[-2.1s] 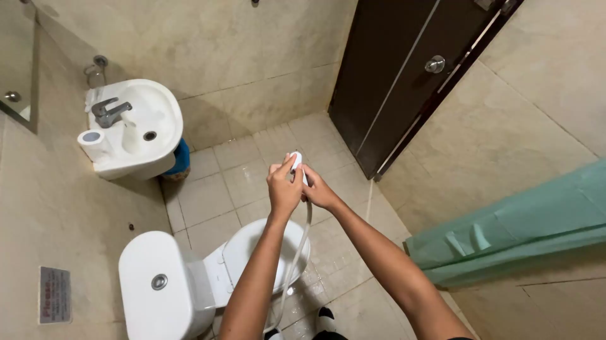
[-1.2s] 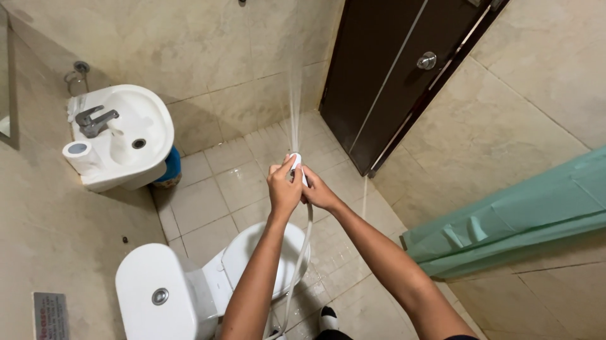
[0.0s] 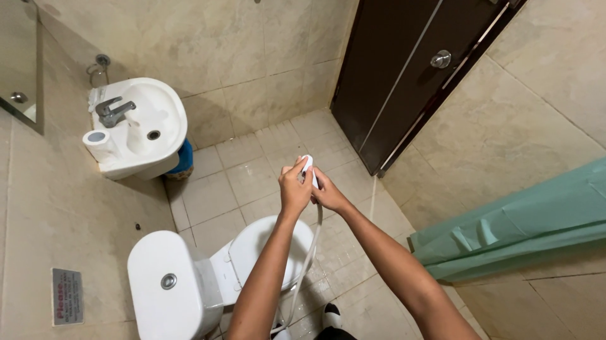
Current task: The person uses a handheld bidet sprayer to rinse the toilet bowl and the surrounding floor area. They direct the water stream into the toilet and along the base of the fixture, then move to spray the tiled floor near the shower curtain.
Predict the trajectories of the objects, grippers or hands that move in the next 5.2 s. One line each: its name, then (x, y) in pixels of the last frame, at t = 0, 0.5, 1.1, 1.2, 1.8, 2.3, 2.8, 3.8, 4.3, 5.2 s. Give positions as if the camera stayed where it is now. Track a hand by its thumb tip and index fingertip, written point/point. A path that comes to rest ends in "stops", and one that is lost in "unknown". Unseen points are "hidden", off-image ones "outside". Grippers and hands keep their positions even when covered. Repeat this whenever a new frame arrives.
white handheld bidet sprayer with hose: (308, 166) (307, 170) (308, 179) (308, 179) (309, 179) (313, 176) (306, 173) (296, 171) (297, 190) (312, 251)
left hand: (310, 169)/(307, 157) (309, 172)/(306, 160) (310, 177)/(307, 169) (309, 178)/(306, 170) (311, 178)/(308, 170) (318, 179)/(312, 166) (310, 177)/(304, 163) (303, 178)/(293, 162) (304, 196)/(293, 180) (322, 262)/(305, 241)
right hand: (304, 181)/(302, 174) (305, 183)/(303, 180) (305, 191)/(301, 187) (305, 192)/(302, 190) (305, 191)/(302, 189) (311, 185)/(308, 188) (303, 183)/(300, 184) (292, 188)/(286, 177) (293, 206)/(290, 197) (307, 270)/(305, 256)

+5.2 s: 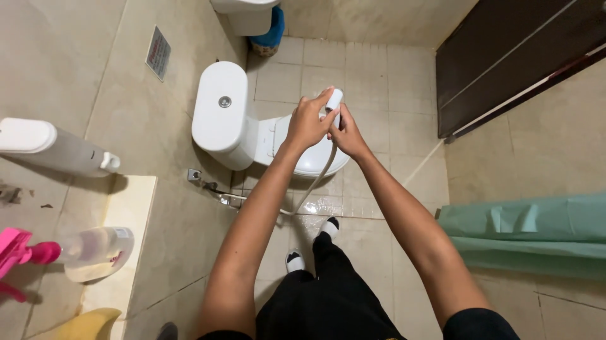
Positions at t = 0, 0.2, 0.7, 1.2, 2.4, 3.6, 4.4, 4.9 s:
white handheld bidet sprayer with hose: (333, 102) (334, 109) (349, 116) (359, 104) (358, 93) (362, 91) (378, 81) (375, 65)
left hand: (337, 111)/(332, 87) (338, 118)/(334, 94) (352, 126)/(349, 103) (363, 111)/(359, 90) (362, 100)/(359, 78) (365, 99)/(362, 77) (378, 93)/(382, 66) (376, 80)/(376, 47)
right hand: (322, 118)/(325, 110) (322, 125)/(326, 115) (335, 132)/(340, 124) (349, 121)/(350, 114) (349, 106)/(349, 104) (351, 106)/(351, 102) (366, 94)/(371, 84) (365, 82)/(374, 61)

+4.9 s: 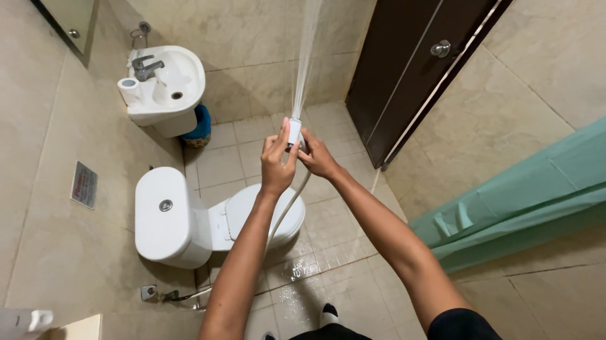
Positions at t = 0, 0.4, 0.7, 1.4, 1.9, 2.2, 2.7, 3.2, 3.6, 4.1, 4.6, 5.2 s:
white handheld bidet sprayer with hose: (294, 133) (284, 129) (273, 132) (245, 147) (269, 152) (289, 161) (313, 159) (319, 172) (309, 182) (308, 181) (306, 186) (303, 197)
left hand: (298, 144)/(288, 121) (289, 140)/(278, 117) (279, 143)/(267, 121) (253, 157)/(236, 139) (275, 159)/(261, 143) (294, 166)/(283, 151) (318, 163)/(309, 148) (324, 174)/(316, 162) (315, 183)/(305, 173) (312, 180)/(303, 172) (309, 186)/(301, 177) (307, 196)/(301, 188)
right hand: (293, 148)/(294, 130) (286, 142)/(283, 122) (276, 146)/(272, 125) (250, 162)/(242, 141) (271, 166)/(269, 159) (288, 171)/(286, 171) (309, 170)/(308, 171) (315, 183)/(313, 184) (308, 192)/(306, 194) (305, 189)/(301, 190) (302, 191)/(299, 196) (297, 200)/(295, 206)

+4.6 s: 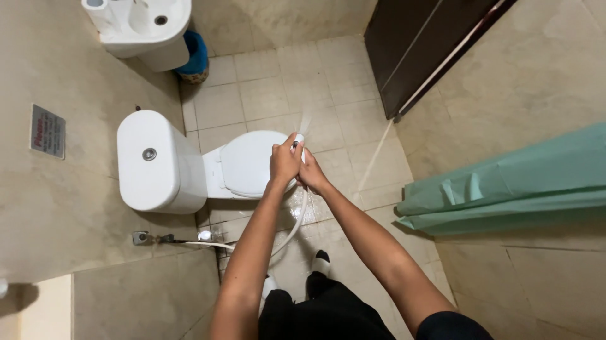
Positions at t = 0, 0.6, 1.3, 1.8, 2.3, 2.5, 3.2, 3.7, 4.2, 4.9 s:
white handheld bidet sprayer with hose: (298, 144) (294, 156) (267, 140) (269, 119) (263, 85) (262, 60) (245, 36) (223, 55) (208, 35) (183, 77)
left hand: (302, 143)/(295, 132) (298, 155)/(294, 145) (271, 141)/(261, 129) (272, 119)/(261, 109) (268, 83)/(256, 77) (266, 60)/(255, 52) (250, 33)/(238, 28) (227, 49)/(211, 51) (214, 29)/(195, 33) (189, 71)/(170, 77)
right hand: (293, 149)/(291, 153) (287, 160)/(285, 165) (264, 151)/(263, 152) (268, 134)/(265, 132) (265, 96)/(261, 97) (262, 71)/(260, 73) (247, 42)/(243, 49) (232, 65)/(230, 72) (216, 43)/(211, 54) (197, 85)/(192, 92)

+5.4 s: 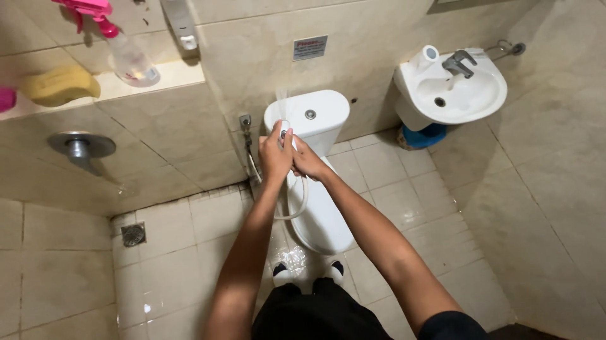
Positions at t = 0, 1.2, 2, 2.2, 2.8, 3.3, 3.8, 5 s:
white handheld bidet sprayer with hose: (285, 131) (357, 140) (267, 139) (255, 142) (286, 135) (332, 137) (358, 154) (368, 170)
left hand: (292, 131)/(281, 120) (361, 142)/(356, 129) (273, 140)/(262, 131) (261, 141)/(251, 134) (291, 135)/(281, 125) (337, 138)/(329, 126) (363, 155)/(358, 145) (373, 171)/(370, 161)
right hand: (284, 141)/(279, 142) (351, 151)/(348, 152) (269, 146)/(262, 147) (256, 148)/(250, 150) (286, 143)/(281, 146) (329, 144)/(325, 147) (354, 161)/(349, 165) (362, 177)/(359, 178)

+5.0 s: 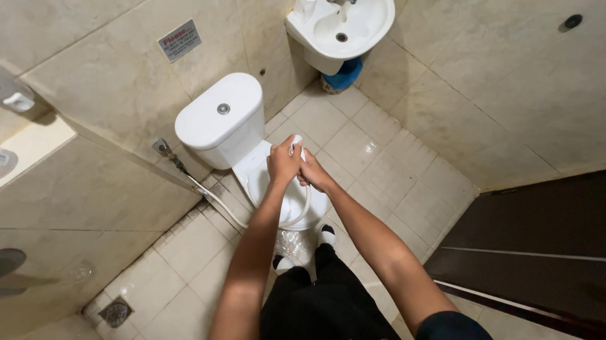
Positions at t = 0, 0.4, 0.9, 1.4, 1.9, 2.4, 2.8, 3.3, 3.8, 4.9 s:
white handheld bidet sprayer with hose: (296, 144) (289, 157) (281, 178) (284, 193) (268, 209) (237, 245) (207, 278) (187, 307) (206, 321) outside
left hand: (301, 143)/(294, 134) (292, 156)/(284, 149) (286, 177)/(275, 171) (289, 193)/(277, 186) (273, 209)/(262, 201) (238, 249)/(230, 236) (208, 283)/(203, 269) (189, 311)/(183, 295) (209, 330)/(202, 311) outside/(218, 330)
right hand: (294, 154)/(292, 155) (291, 170)/(290, 158) (286, 192)/(281, 183) (289, 205)/(283, 194) (273, 220)/(267, 212) (240, 258)/(238, 253) (211, 289)/(210, 285) (190, 318)/(188, 315) (208, 335)/(206, 328) outside

